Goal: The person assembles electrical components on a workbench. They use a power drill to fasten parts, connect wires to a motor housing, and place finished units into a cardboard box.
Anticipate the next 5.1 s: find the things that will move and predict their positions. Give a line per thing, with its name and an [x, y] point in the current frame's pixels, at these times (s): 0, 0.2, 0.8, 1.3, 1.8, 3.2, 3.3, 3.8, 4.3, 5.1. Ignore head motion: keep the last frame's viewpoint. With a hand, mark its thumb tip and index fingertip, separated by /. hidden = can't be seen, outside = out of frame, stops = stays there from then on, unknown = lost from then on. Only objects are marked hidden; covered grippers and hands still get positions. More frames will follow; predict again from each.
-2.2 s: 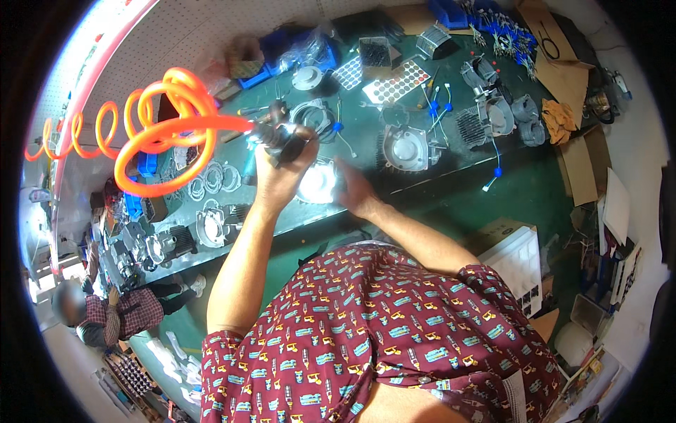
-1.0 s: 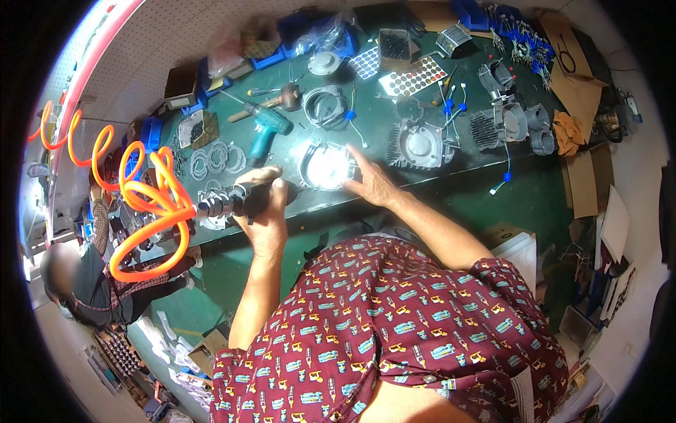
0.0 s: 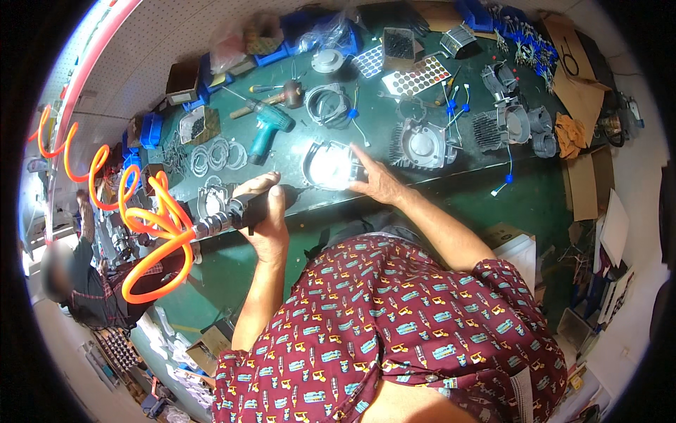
black pneumatic screwdriver with orange coiled hose: [254, 208] [256, 209] [274, 197] [239, 194] [237, 195] [250, 212] [249, 213] [263, 208] [265, 204] [286, 198]
left hand: [278, 189]/[266, 182] [285, 190]/[273, 183] [308, 187]/[299, 183] [268, 172]/[253, 163] [267, 171]/[254, 161] [279, 192]/[265, 184] [278, 193]/[265, 185] [294, 194]/[284, 186] [303, 189]/[293, 183] [281, 221]/[264, 215]
right hand: [349, 188]/[354, 143] [348, 187]/[354, 143] [344, 186]/[350, 143] [347, 183]/[351, 142] [346, 184]/[351, 142] [347, 184]/[351, 143] [347, 184]/[351, 143] [345, 184]/[349, 143] [342, 185]/[348, 143] [300, 212]/[285, 180]

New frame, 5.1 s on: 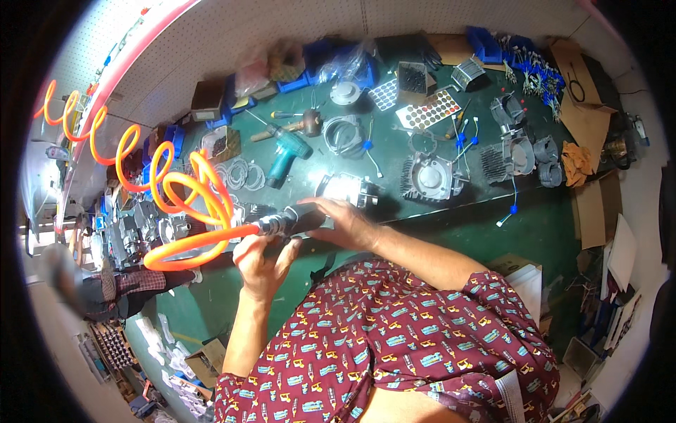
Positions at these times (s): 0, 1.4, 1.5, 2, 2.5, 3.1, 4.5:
black pneumatic screwdriver with orange coiled hose: [300, 219] [290, 227] [263, 233] [229, 257] [230, 273] [182, 265] [168, 225]
left hand: [294, 240]/[279, 232] [328, 224]/[316, 215] [310, 221]/[296, 211] [259, 236]/[248, 230] [251, 253]/[239, 251] [208, 255]/[196, 246] [146, 220]/[154, 217]
right hand: [312, 234]/[301, 202] [354, 198]/[355, 173] [354, 198]/[356, 172] [342, 208]/[335, 205] [334, 211]/[333, 208] [295, 179]/[298, 171] [272, 196]/[270, 188]

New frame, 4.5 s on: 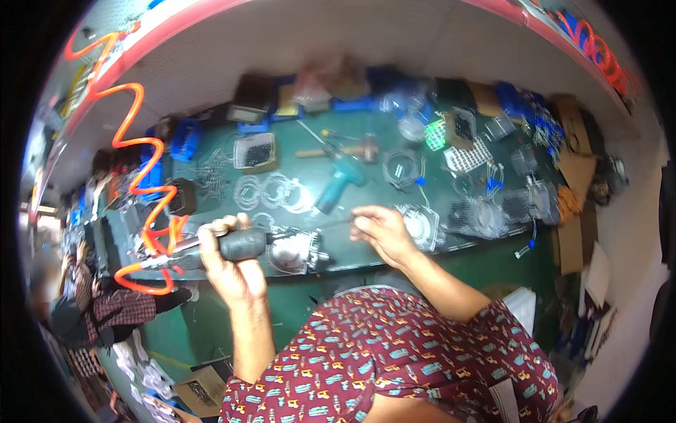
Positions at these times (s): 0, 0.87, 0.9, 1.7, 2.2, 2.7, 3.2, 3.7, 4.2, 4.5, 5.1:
black pneumatic screwdriver with orange coiled hose: [237, 245] [218, 278] [215, 278] [134, 287] [111, 281] [95, 253] [96, 241] [109, 234] [125, 227] stops
left hand: [201, 234]/[213, 232] [180, 273]/[193, 267] [178, 274]/[190, 268] [116, 280]/[121, 276] [98, 275]/[101, 272] [86, 246]/[91, 239] [85, 235]/[88, 232] [101, 227]/[104, 225] [120, 220]/[126, 222] [128, 222]/[132, 224] [125, 226]/[130, 226]
right hand: [361, 222]/[353, 213] [342, 221]/[335, 216] [338, 222]/[331, 218] [206, 241]/[199, 236] [167, 243]/[159, 231] [144, 226]/[151, 212] [154, 223]/[160, 206] [182, 163]/[181, 156] [167, 145]/[169, 145] stops

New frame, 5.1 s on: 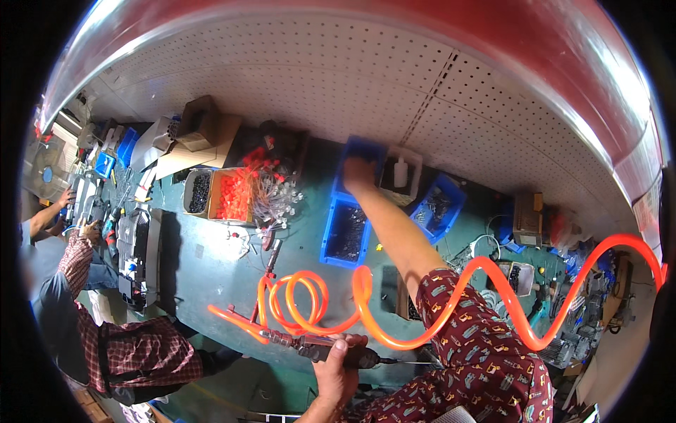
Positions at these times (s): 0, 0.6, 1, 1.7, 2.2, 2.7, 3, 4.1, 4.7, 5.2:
black pneumatic screwdriver with orange coiled hose: [346, 355] [337, 357] [339, 355] [337, 356] [348, 329] [430, 329] [498, 351] [556, 311] [564, 326] [571, 336]
small screw: hidden hidden hidden hidden hidden [481, 378] [497, 394] [554, 346] [561, 335] [549, 328]
left hand: [341, 344]/[341, 338] [334, 347]/[331, 342] [336, 345]/[332, 339] [324, 340]/[329, 338] [331, 305]/[342, 304] [432, 304]/[436, 312] [512, 332]/[510, 338] [566, 293]/[563, 294] [573, 311]/[570, 312] [580, 327]/[575, 325]
right hand: [349, 170]/[347, 168] [348, 170]/[346, 170] [356, 164]/[354, 163] [360, 189]/[362, 189] [487, 340]/[485, 344] [486, 380]/[485, 379] [497, 397]/[497, 397] [557, 351]/[555, 346] [564, 337]/[562, 333] [549, 331]/[549, 326]

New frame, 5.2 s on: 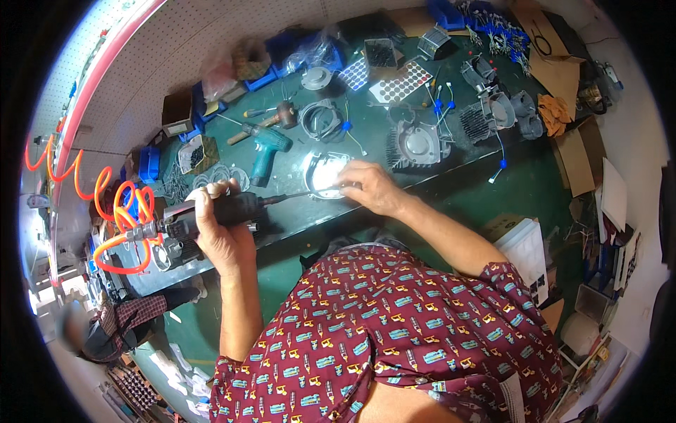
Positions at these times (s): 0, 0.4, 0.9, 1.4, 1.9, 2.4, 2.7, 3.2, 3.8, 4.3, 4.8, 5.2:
black pneumatic screwdriver with orange coiled hose: [226, 210] [240, 212] [248, 210] [243, 216] [234, 225] [257, 244] [251, 245] [255, 243] [256, 227] [260, 223] [255, 224] [237, 230]
silver finned metal motor housing: [328, 176] [328, 176] [328, 176] [327, 178] [318, 184] [309, 191] [306, 193] [304, 192] [325, 187] [325, 187] [325, 187] [306, 187]
left hand: [198, 198]/[207, 194] [260, 193]/[250, 187] [269, 191]/[259, 188] [273, 196]/[261, 191] [262, 203]/[246, 194] [297, 229]/[281, 223] [287, 226]/[272, 227] [292, 226]/[279, 219] [253, 247]/[228, 228] [247, 241]/[236, 244] [259, 238]/[225, 217] [272, 213]/[258, 196]
right hand: [345, 191]/[339, 184] [339, 189]/[324, 185] [337, 192]/[323, 185] [340, 167]/[333, 150] [332, 172]/[328, 159] [323, 177]/[315, 168] [319, 178]/[311, 169] [319, 178]/[314, 166] [278, 239]/[261, 203] [284, 241]/[267, 201] [280, 238]/[261, 203] [319, 179]/[320, 156]

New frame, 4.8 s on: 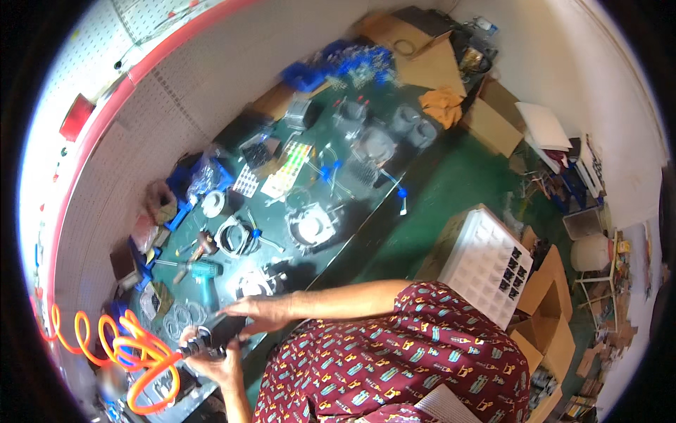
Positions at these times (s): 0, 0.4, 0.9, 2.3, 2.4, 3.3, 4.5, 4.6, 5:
black pneumatic screwdriver with orange coiled hose: [220, 332] [206, 341] [207, 346] [216, 350] [216, 350] [219, 353] [276, 286] [276, 288] [154, 340]
silver finned metal motor housing: [259, 283] [252, 287] [251, 290] [251, 292] [251, 292] [255, 293] [278, 265] stops
left hand: [226, 341]/[195, 334] [226, 319]/[211, 309] [223, 323]/[216, 325] [233, 322]/[228, 327] [233, 322]/[228, 327] [237, 323]/[230, 328] [289, 304]/[272, 287] [284, 305]/[274, 283] [166, 337]/[157, 334]
right hand: [245, 336]/[218, 314] [260, 275]/[253, 256] [260, 275]/[251, 265] [258, 277]/[252, 267] [258, 276]/[252, 267] [260, 277]/[253, 267] [301, 240]/[298, 226] [304, 239]/[301, 226] [293, 250]/[293, 232]

